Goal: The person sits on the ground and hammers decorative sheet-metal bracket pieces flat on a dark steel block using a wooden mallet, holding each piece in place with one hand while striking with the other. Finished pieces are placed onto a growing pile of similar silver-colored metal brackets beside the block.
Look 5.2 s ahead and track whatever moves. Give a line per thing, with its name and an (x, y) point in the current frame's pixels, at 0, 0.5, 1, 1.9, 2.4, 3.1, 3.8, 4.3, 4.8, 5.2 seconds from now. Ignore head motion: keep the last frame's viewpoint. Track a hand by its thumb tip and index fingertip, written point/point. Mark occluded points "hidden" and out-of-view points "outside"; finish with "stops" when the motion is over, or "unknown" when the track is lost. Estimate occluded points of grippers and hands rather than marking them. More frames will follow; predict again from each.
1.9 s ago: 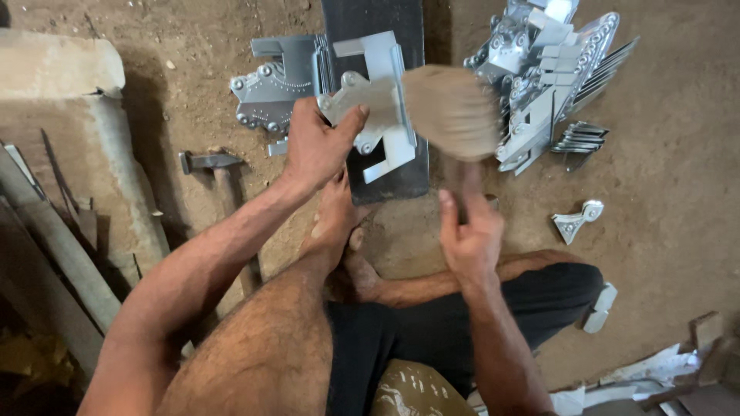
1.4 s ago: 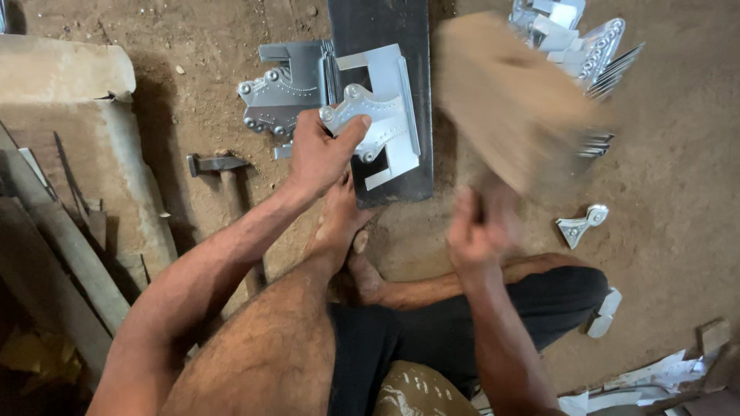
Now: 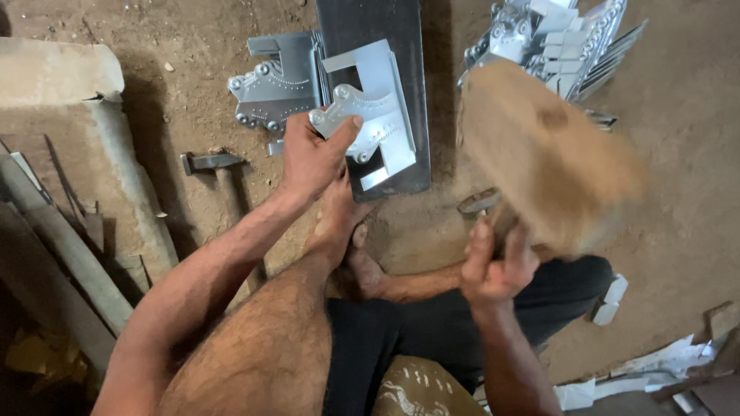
wooden mallet: (546, 156) (489, 65) (450, 130) (558, 103) (604, 106) (539, 82) (493, 55) (562, 65) (460, 78) (554, 150)
embossed silver sheet-metal bracket: (370, 116) (370, 116) (369, 117) (437, 85) (382, 93) (386, 93) (388, 92) (374, 96) stops
left hand: (355, 121)/(353, 137) (353, 122)/(354, 134) (352, 124)/(353, 135) (388, 106)/(418, 85) (337, 125)/(375, 110) (339, 127)/(379, 109) (349, 118)/(386, 108) (345, 100)/(341, 104) (349, 104)/(336, 111) (351, 103)/(337, 114)
right hand: (479, 211)/(498, 194) (467, 176)/(498, 136) (463, 215)/(482, 186) (538, 178)/(554, 149) (525, 167)/(513, 164) (502, 133)/(511, 112) (475, 123)/(506, 84) (484, 163)/(528, 120) (461, 180)/(487, 137) (477, 216)/(510, 184)

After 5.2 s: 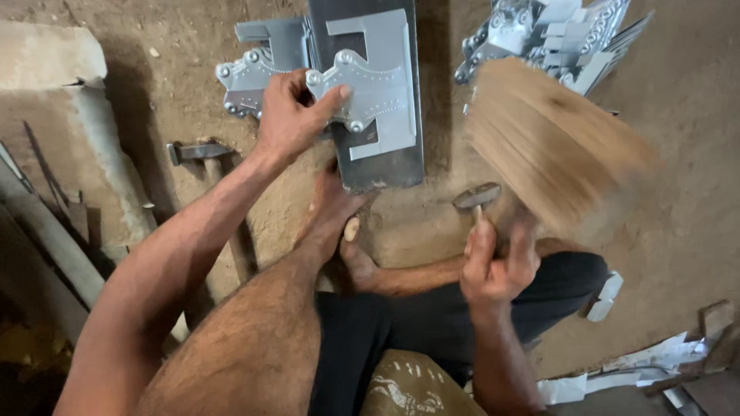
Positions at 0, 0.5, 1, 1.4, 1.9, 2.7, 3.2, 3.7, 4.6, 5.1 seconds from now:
wooden mallet: (553, 144) (475, 83) (482, 47) (460, 86) (456, 150) (417, 207) stops
embossed silver sheet-metal bracket: (372, 88) (371, 88) (372, 88) (372, 88) (372, 88) (566, 96) (569, 91) (540, 95) (543, 96) (554, 62)
bunch of silver metal brackets: (543, 49) (543, 49) (543, 49) (543, 49) (543, 49) (543, 49) (543, 49) (543, 49) (571, 83) (547, 60)
left hand: (345, 92)/(331, 104) (345, 92)/(335, 101) (345, 92)/(334, 103) (346, 94)/(335, 102) (343, 92)/(331, 103) (512, 112)/(499, 67) (527, 133)/(510, 110) (511, 117)/(498, 107) (524, 93)/(506, 60) (519, 56)/outside
right hand: (473, 211)/(507, 179) (458, 184)/(491, 148) (466, 149)/(508, 112) (451, 190)/(474, 155) (456, 228)/(468, 213) (512, 216)/(522, 200) (569, 60)/(644, 22) (541, 79)/(603, 44) (528, 92)/(616, 47) (524, 84)/(612, 29)

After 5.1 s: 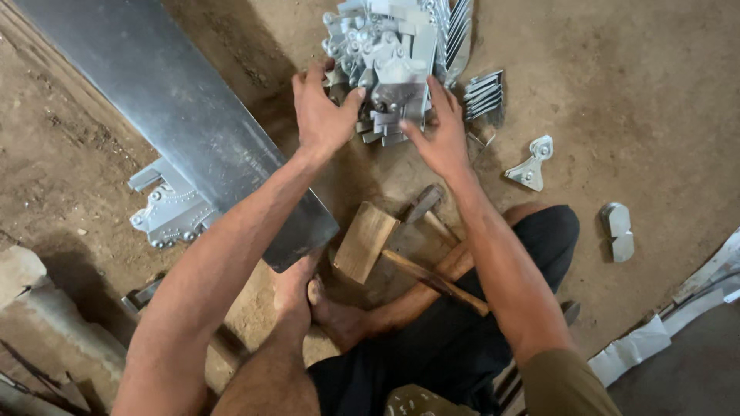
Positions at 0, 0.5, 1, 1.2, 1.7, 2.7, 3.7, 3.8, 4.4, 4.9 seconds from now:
wooden mallet: (364, 243) (364, 243) (364, 243) (364, 243) (364, 243) (364, 243) (371, 167) (370, 167) (383, 113) (318, 127)
embossed silver sheet-metal bracket: (405, 67) (410, 82) (410, 82) (410, 82) (410, 82) hidden hidden hidden hidden hidden
embossed silver sheet-metal bracket: (176, 208) (176, 208) (176, 208) (176, 208) (176, 208) (191, 196) (172, 204) (170, 205) (227, 136) (205, 153)
stack of small metal pieces: (484, 95) (484, 95) (486, 96) (484, 96) (508, 79) (471, 89) stops
left hand: (369, 80)/(334, 40) (357, 144)/(336, 99) (282, 211)/(269, 189) (252, 226)/(241, 206) (186, 251)/(171, 237) (187, 210)/(123, 199) (150, 220)/(113, 213) (144, 220)/(132, 218) (199, 156)/(205, 152) (180, 166)/(192, 173)
right hand: (377, 105)/(413, 27) (463, 162)/(468, 125) (488, 113)/(500, 74) (481, 104)/(487, 49) (484, 81)/(492, 42) (403, 286)/(398, 240) (395, 230)/(400, 216) (395, 236)/(398, 216) (378, 219)/(388, 199) (347, 218)/(357, 205)

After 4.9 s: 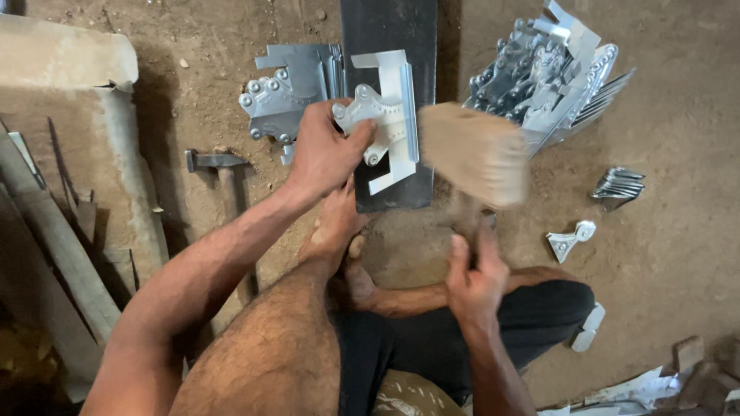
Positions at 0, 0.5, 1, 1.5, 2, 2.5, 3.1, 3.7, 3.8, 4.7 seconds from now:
wooden mallet: (474, 154) (481, 134) (574, 124) (537, 155) (480, 176) (613, 154) (628, 162) (609, 251) (522, 182) (628, 145)
embossed silver sheet-metal bracket: (383, 121) (393, 131) (394, 132) (400, 133) (397, 134) (402, 126) (413, 128) (419, 131) (413, 130) (538, 73)
left hand: (369, 123)/(366, 132) (380, 137)/(379, 145) (380, 138)/(381, 143) (380, 140)/(378, 150) (375, 141)/(375, 145) (382, 136)/(383, 143) (388, 133)/(387, 142) (391, 138)/(388, 142) (384, 139)/(383, 144) (410, 111)/(475, 105)
right hand: (458, 239)/(466, 232) (467, 214)/(481, 192) (498, 208)/(506, 192) (501, 253)/(496, 248) (492, 268)/(491, 268) (523, 229)/(522, 209) (541, 251)/(554, 230) (540, 306)/(545, 295) (522, 287)/(523, 282) (609, 255)/(604, 226)

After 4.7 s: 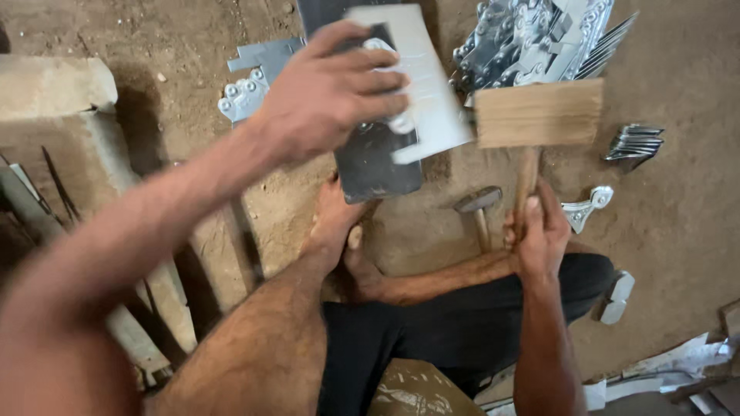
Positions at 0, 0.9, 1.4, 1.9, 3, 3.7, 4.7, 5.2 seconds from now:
wooden mallet: (539, 113) (497, 91) (651, 17) (612, 65) (479, 199) (428, 136) (421, 232) (399, 201)
embossed silver sheet-metal bracket: (414, 83) (417, 90) (444, 80) (453, 105) (365, 144) (364, 166) (348, 192) (463, 119)
left hand: (348, 115)/(389, 106) (359, 125)/(392, 107) (372, 125)/(406, 107) (409, 111)/(394, 121) (342, 146)/(326, 160) (343, 166)/(331, 176) (327, 192)/(323, 192) (387, 112)/(377, 60)
right hand: (531, 201)/(533, 180) (510, 160)/(505, 159) (556, 123)/(558, 108) (577, 187)/(608, 143) (452, 250)/(466, 227) (431, 221)/(450, 192) (421, 278)/(432, 258) (406, 258)/(422, 231)

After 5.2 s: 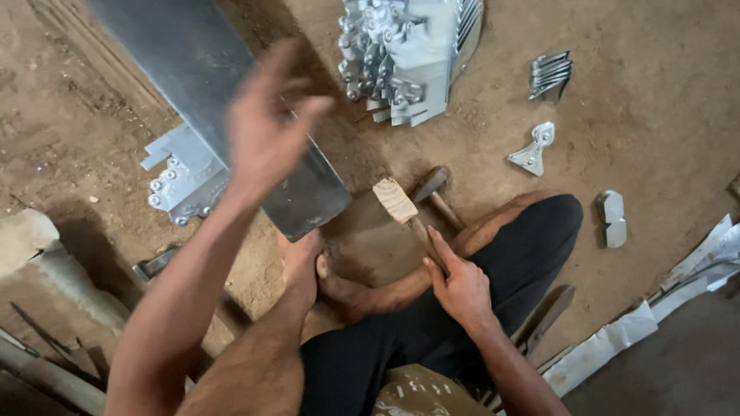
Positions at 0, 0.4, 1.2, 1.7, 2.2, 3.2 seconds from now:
wooden mallet: (395, 201) (409, 194) (420, 123) (379, 121) (359, 113) (418, 124)
embossed silver sheet-metal bracket: (188, 178) (207, 164) (262, 146) (267, 161) (273, 166) (270, 167)
left hand: (329, 99)/(289, 38) (204, 171)/(159, 160) (268, 147)/(261, 139) (270, 160)/(275, 165) (276, 168)/(278, 168) (273, 167)/(276, 164)
right hand: (431, 263)/(436, 225) (436, 260)/(445, 230) (424, 213)/(434, 179) (412, 222)/(421, 183) (396, 203)/(397, 169) (438, 224)/(448, 187)

